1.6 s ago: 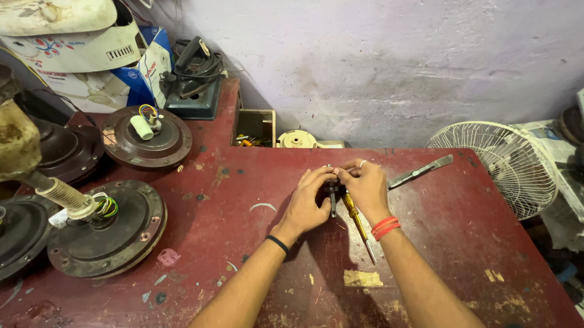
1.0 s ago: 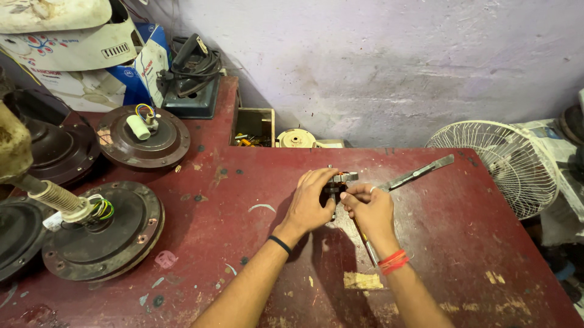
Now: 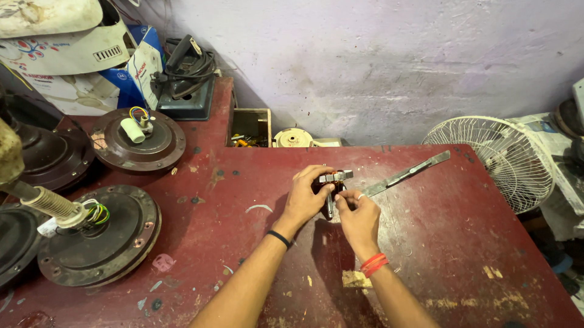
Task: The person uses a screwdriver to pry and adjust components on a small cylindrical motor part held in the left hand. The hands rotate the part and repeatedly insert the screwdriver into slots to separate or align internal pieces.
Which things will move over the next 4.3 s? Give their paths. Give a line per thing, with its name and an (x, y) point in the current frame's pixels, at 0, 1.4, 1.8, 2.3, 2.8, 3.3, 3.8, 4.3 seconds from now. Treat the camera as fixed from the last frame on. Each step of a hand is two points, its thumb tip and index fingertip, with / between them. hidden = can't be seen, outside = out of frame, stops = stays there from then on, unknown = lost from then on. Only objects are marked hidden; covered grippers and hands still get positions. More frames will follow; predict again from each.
left hand: (332, 185)/(331, 170) (328, 184)/(329, 170) (328, 184)/(331, 170) (329, 185)/(329, 169) (333, 187)/(328, 170) (329, 189)/(329, 170) (322, 188)/(330, 170) (316, 191)/(330, 171)
right hand: (338, 197)/(340, 195) (334, 198)/(333, 184) (339, 200)/(336, 179) (333, 192)/(335, 186) (331, 209)/(330, 207) (338, 217)/(336, 214) (337, 174)/(341, 174) (339, 166)/(344, 169)

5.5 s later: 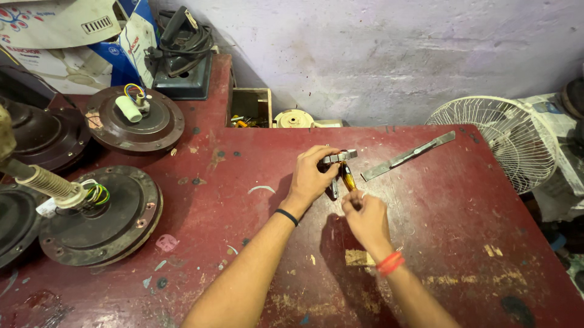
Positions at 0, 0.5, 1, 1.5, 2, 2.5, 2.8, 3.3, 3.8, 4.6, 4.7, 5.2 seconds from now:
small motor stator with shaft and copper windings: (336, 160) (336, 162) (336, 160) (336, 160) (335, 158) (334, 158) (331, 149) (321, 138) (312, 137) (315, 165) (314, 166) (325, 163)
yellow-handled screwdriver: (350, 184) (350, 184) (370, 180) (405, 204) (391, 202) (399, 187) (365, 169) (341, 166) (340, 168) (353, 205) stops
left hand: (337, 164)/(336, 151) (337, 165)/(336, 151) (338, 166)/(337, 149) (336, 164)/(335, 151) (332, 164)/(332, 151) (334, 162)/(334, 150) (330, 154)/(329, 141) (319, 149)/(316, 130) (307, 143)/(300, 125) (312, 173)/(305, 151) (311, 186)/(299, 170) (318, 240)/(325, 251)
right hand: (347, 203)/(345, 200) (373, 224)/(374, 220) (374, 209)/(372, 209) (356, 175)/(359, 171) (348, 174)/(350, 172) (374, 190)/(375, 184) (357, 186)/(362, 177) (342, 175)/(349, 171) (344, 174)/(346, 175) (330, 174)/(323, 153) (329, 175)/(321, 153) (330, 183)/(333, 176)

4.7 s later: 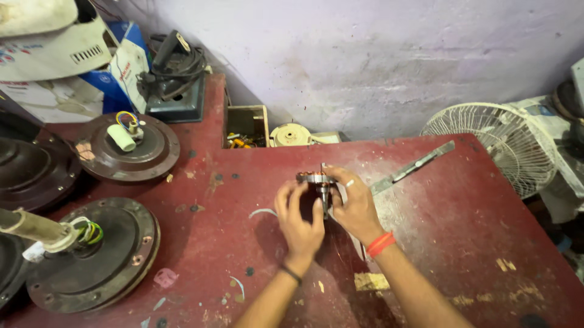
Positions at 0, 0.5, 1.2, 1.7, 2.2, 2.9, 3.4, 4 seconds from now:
small motor stator with shaft and copper windings: (320, 180) (331, 177) (334, 174) (351, 187) (338, 177) stops
left hand: (318, 201)/(306, 185) (328, 257)/(336, 268) (304, 177)/(312, 159) (340, 190)/(354, 175) (324, 188)/(336, 180) (328, 188)/(332, 170) (331, 181)/(329, 167) (338, 184)/(337, 171)
right hand: (336, 190)/(327, 168) (337, 196)/(339, 189) (337, 197)/(337, 188) (344, 205)/(345, 196) (333, 209)/(331, 200) (341, 174)/(339, 167) (339, 168)/(340, 163) (355, 179)/(357, 175)

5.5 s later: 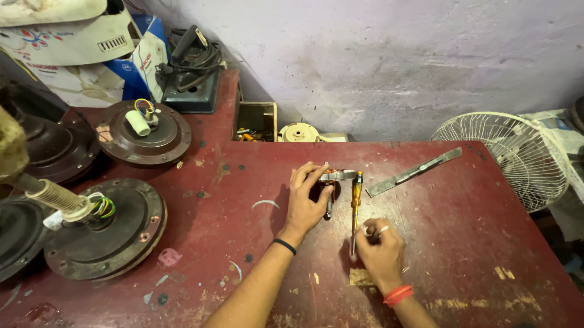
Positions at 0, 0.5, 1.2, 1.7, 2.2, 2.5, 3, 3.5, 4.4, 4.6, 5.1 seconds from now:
small motor stator with shaft and copper windings: (335, 178) (324, 169) (319, 154) (314, 164) (311, 164) (310, 164) (309, 162) (313, 168) (314, 177) (314, 177) (312, 171)
yellow-handled screwdriver: (356, 208) (339, 194) (373, 152) (363, 138) (343, 139) (344, 139) (349, 168) (363, 128) (347, 125) (352, 126) (372, 127)
left hand: (331, 189)/(327, 168) (320, 171)/(315, 160) (315, 155)/(307, 141) (313, 159)/(308, 143) (308, 161)/(309, 146) (310, 156)/(308, 145) (307, 154)/(304, 144) (308, 162)/(307, 149) (311, 176)/(312, 163) (313, 175)/(314, 164) (312, 166)/(310, 155)
right hand: (358, 229)/(362, 224) (350, 217)/(354, 213) (378, 174)/(372, 170) (345, 138)/(344, 138) (323, 147)/(323, 145) (324, 147)/(324, 146) (324, 158)/(323, 154) (337, 140)/(336, 143) (324, 149)/(324, 150) (329, 146)/(327, 148) (348, 141)/(347, 148)

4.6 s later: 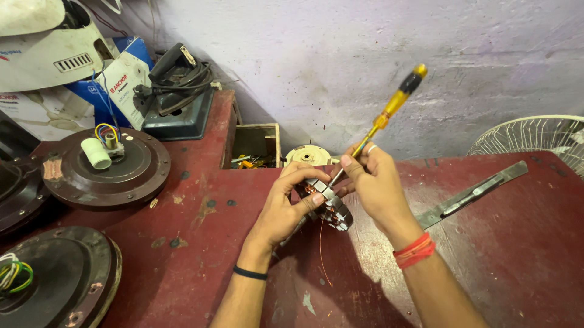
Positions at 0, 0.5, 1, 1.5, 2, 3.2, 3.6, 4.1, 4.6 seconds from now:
small motor stator with shaft and copper windings: (327, 203) (323, 194) (321, 189) (317, 186) (324, 184) stops
yellow-handled screwdriver: (383, 119) (410, 124) (365, 220) (360, 229) stops
left hand: (324, 201)/(325, 184) (322, 188)/(319, 172) (318, 184)/(315, 169) (322, 184)/(321, 164) (319, 188)/(331, 181) (326, 182)/(318, 155) (325, 182)/(322, 167) stops
right hand: (345, 157)/(343, 160) (372, 149)/(372, 159) (374, 245)/(382, 243) (328, 194)/(332, 199) (334, 221)/(329, 219) (327, 167)/(328, 157) (333, 160)/(337, 158) (337, 182)/(339, 186) (341, 179)/(344, 176)

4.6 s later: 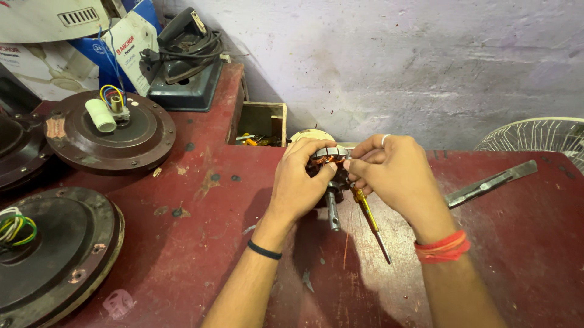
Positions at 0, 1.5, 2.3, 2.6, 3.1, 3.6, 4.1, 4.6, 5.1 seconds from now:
left hand: (332, 165)/(331, 145) (331, 161)/(331, 140) (330, 157)/(329, 139) (328, 156)/(327, 140) (317, 150)/(321, 132) (317, 166)/(338, 155) (320, 166)/(334, 158) (330, 159)/(334, 138) (336, 156)/(335, 142)
right hand: (351, 161)/(354, 159) (339, 249)/(331, 239) (337, 162)/(334, 144) (337, 157)/(336, 145) (354, 141)/(362, 134) (340, 175)/(339, 169) (337, 165)/(338, 168) (337, 155)/(340, 152) (344, 191)/(344, 185)

